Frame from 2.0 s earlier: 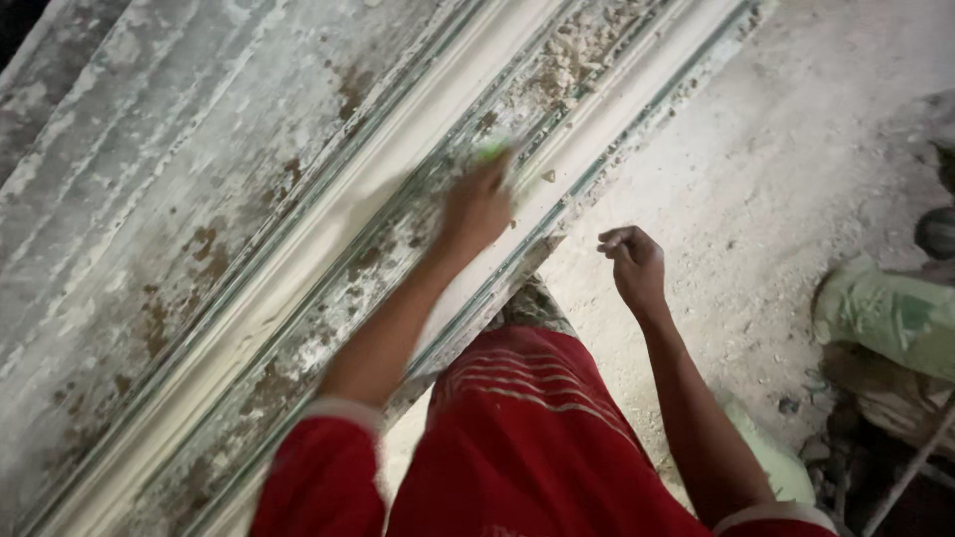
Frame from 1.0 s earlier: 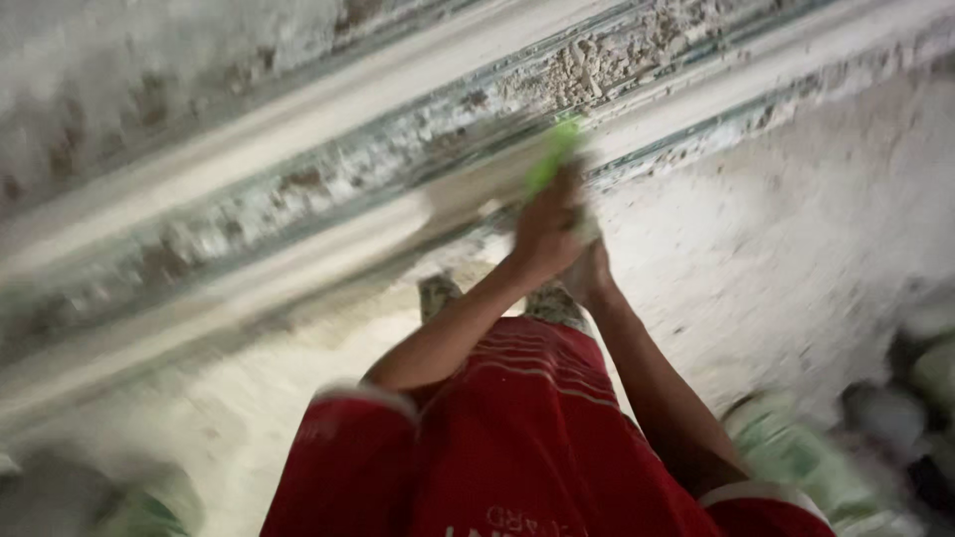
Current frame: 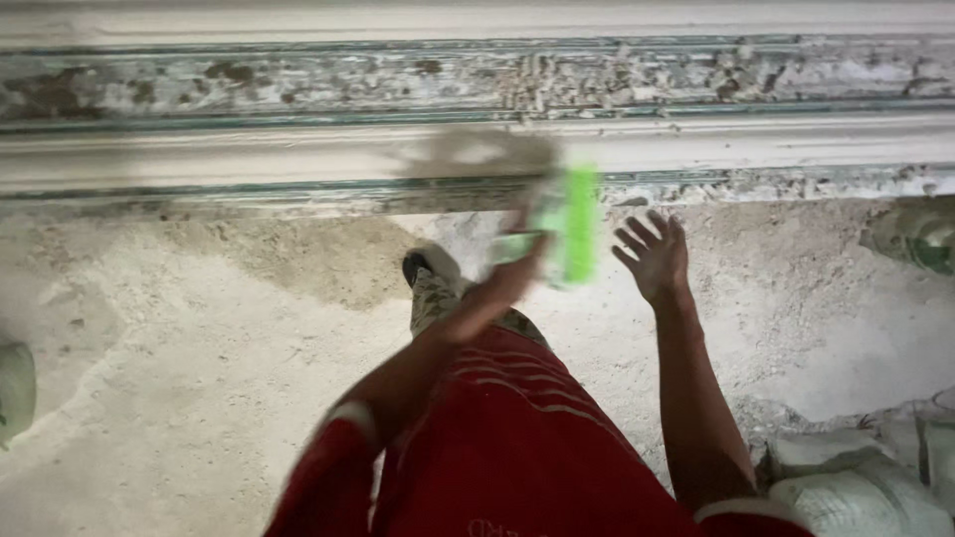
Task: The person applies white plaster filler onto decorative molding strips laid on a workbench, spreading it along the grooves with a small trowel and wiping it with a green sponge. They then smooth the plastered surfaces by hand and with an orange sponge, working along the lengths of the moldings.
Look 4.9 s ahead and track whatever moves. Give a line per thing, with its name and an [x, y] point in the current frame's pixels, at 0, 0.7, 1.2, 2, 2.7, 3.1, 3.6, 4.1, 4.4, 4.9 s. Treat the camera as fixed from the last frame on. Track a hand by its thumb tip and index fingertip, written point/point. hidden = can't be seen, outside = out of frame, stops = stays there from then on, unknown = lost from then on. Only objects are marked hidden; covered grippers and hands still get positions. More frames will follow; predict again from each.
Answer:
green-bristled hand brush: [564, 224] [627, 194] [474, 172] [590, 72] [539, 119] outside outside outside outside outside
left hand: [538, 239]/[533, 194] [615, 190]/[604, 134] [512, 103]/[503, 70] [595, 117]/[613, 67] [536, 149]/[535, 135] outside outside outside outside outside
right hand: [674, 216]/[647, 209] [724, 224]/[715, 212] [698, 183]/[692, 167] [714, 123]/[733, 103] [696, 115]/[715, 87] [687, 125]/[717, 90] [682, 127]/[707, 100] [689, 132]/[714, 97] [723, 135]/[737, 112] [859, 82]/[877, 57]

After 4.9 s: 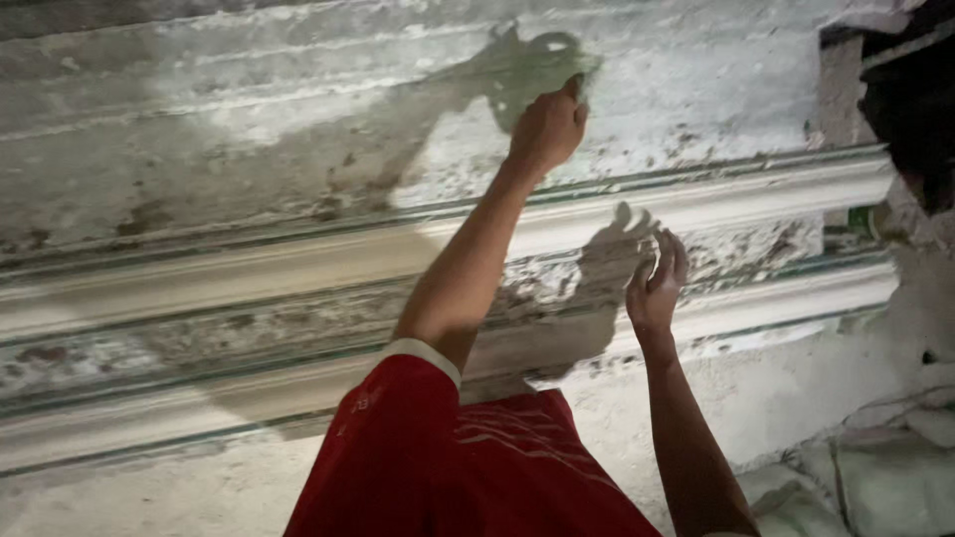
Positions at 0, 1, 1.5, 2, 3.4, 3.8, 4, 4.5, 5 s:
green-bristled hand brush: [577, 84] [362, 179] [582, 223] [566, 251] [576, 286] [475, 299] [423, 324] [442, 321] [616, 283]
left hand: [577, 97]/[571, 76] [336, 196]/[316, 187] [557, 224]/[549, 218] [553, 272]/[539, 237] [564, 296]/[584, 266] [472, 303]/[480, 262] [415, 329]/[414, 289] [436, 339]/[441, 302] [614, 294]/[637, 257]
right hand: [649, 257]/[661, 234] [646, 256]/[665, 229] [644, 255]/[675, 223] [652, 240]/[671, 208] [610, 371]/[605, 362] [556, 316]/[564, 297] [537, 285]/[544, 270] [579, 250]/[579, 248] [643, 357]/[644, 345]

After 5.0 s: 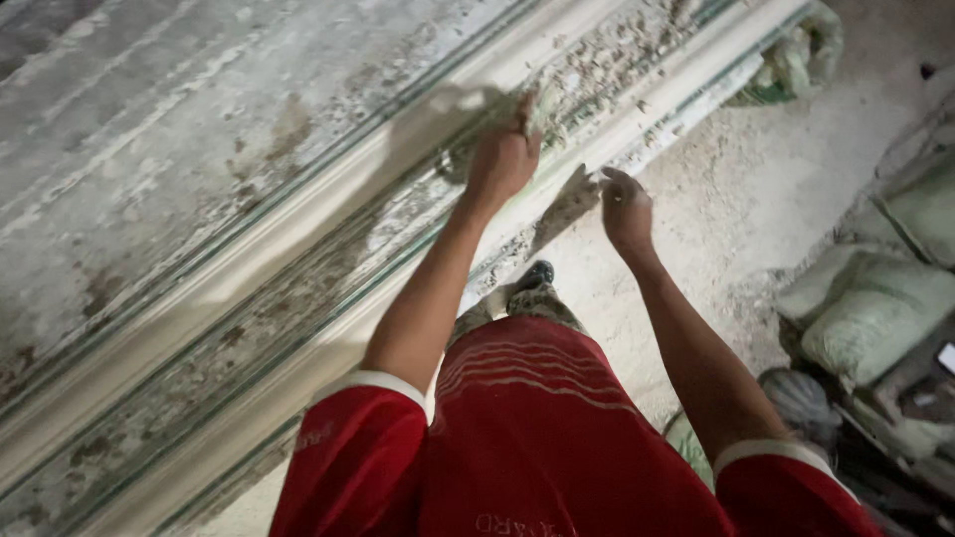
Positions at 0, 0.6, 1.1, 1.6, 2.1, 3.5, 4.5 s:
green-bristled hand brush: [533, 116] [530, 212] [460, 354] [585, 181] [532, 208] [675, 144] [808, 37]
left hand: [538, 129]/[535, 79] [556, 247]/[559, 209] [449, 348]/[452, 347] [563, 206]/[597, 176] [514, 234]/[528, 195] [667, 138]/[675, 149] [803, 35]/[824, 31]
right hand: [604, 178]/[600, 169] [559, 257]/[538, 255] [577, 249]/[560, 251] [519, 264]/[539, 245] [514, 251]/[524, 237] [675, 169]/[670, 162] [705, 153]/[689, 167]

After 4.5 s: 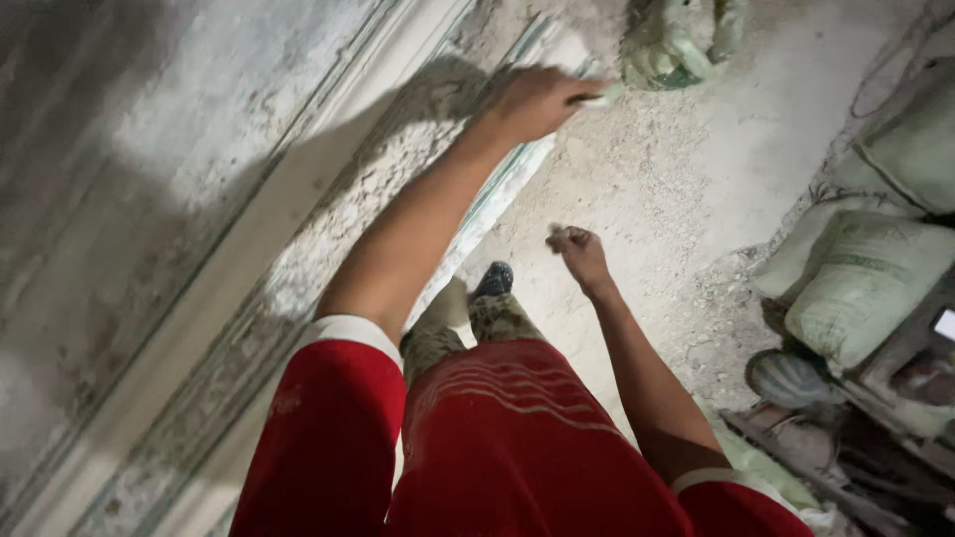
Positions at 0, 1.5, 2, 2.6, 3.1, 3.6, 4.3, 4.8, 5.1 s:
green-bristled hand brush: [592, 95] [355, 210] [230, 328] [356, 154] [402, 67] [277, 249] [293, 221] [414, 110] [436, 17]
left hand: [584, 96]/[609, 85] [397, 207]/[377, 188] [277, 330]/[228, 301] [369, 214]/[353, 156] [402, 103]/[398, 73] [269, 269]/[261, 252] [290, 248]/[286, 223] [437, 131]/[422, 86] [443, 33]/outside
right hand: [547, 213]/[541, 226] [493, 137]/[500, 96] [499, 143]/[506, 107] [493, 145]/[503, 108] [489, 144]/[503, 106] [427, 183]/[412, 175] [374, 161]/[369, 152] [528, 110]/[534, 116] [579, 135]/[583, 127]

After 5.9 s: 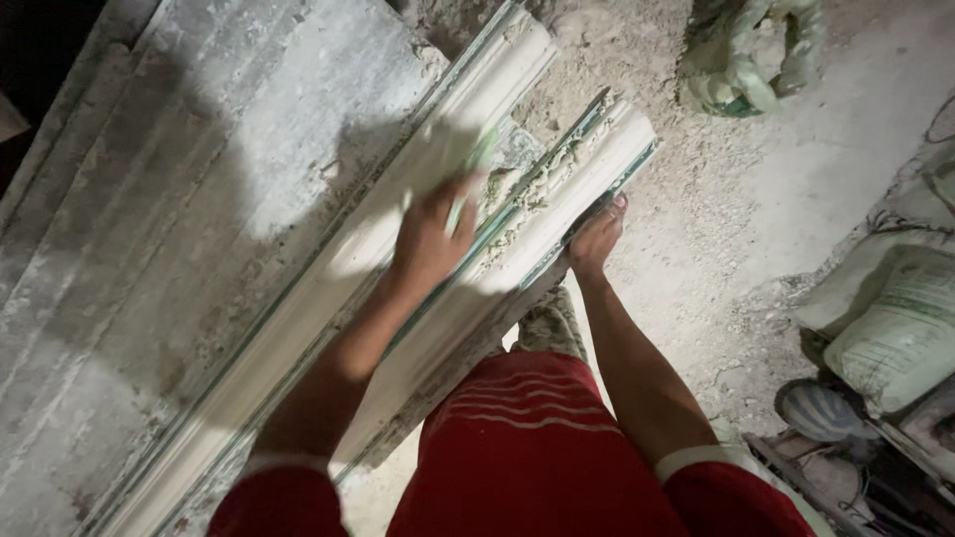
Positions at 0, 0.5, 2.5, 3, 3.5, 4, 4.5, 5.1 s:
green-bristled hand brush: [472, 176] [541, 69] [532, 236] [576, 172] [614, 129] [540, 302] [730, 87] [604, 189]
left hand: [471, 199]/[480, 172] [517, 123]/[522, 93] [543, 226]/[570, 204] [591, 156]/[604, 140] [625, 138]/[649, 95] [546, 308]/[526, 297] [691, 142]/[723, 94] [636, 226]/[632, 198]
right hand: [624, 188]/[611, 172] [618, 171]/[631, 154] [625, 187]/[613, 168] [622, 199]/[599, 187] [633, 199]/[609, 172] [664, 198]/[628, 179] [662, 161]/[644, 162] [659, 135]/[630, 139]

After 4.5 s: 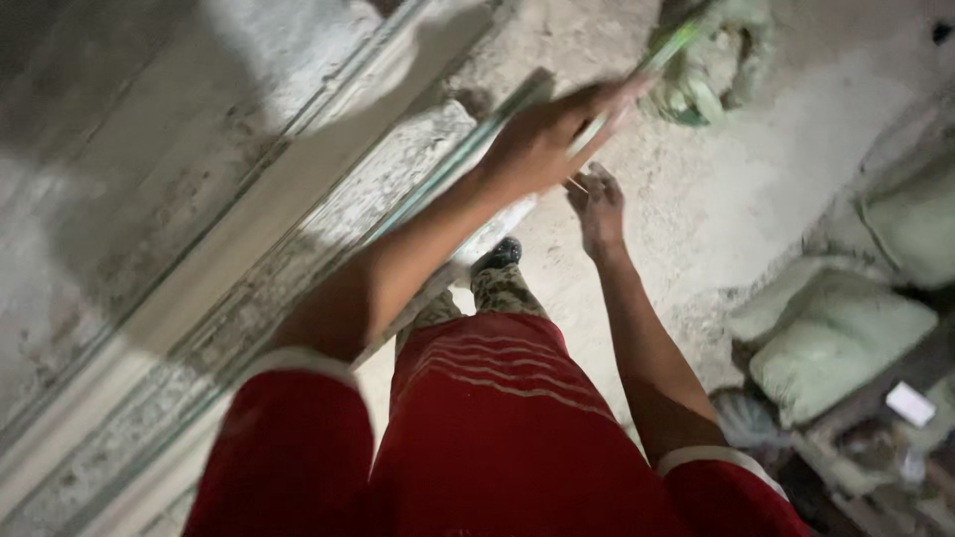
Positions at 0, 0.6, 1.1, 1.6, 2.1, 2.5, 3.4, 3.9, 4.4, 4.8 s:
green-bristled hand brush: [642, 75] [537, 172] [335, 237] [403, 150] [275, 193] [220, 152] outside [248, 162] outside [197, 242]
left hand: [607, 128]/[633, 80] [563, 212]/[563, 185] [335, 281]/[325, 270] [415, 173]/[391, 147] [290, 160]/[255, 121] [238, 173]/[243, 172] outside [268, 171]/[253, 109] outside [227, 239]/[196, 214]
right hand: [595, 151]/[581, 152] [594, 125]/[571, 128] [619, 58]/[616, 58] [422, 109]/[437, 67] [451, 133]/[454, 95] [448, 147]/[449, 113] [443, 160]/[450, 124] [439, 168]/[447, 129] [438, 166]/[450, 126] [434, 159]/[442, 119]

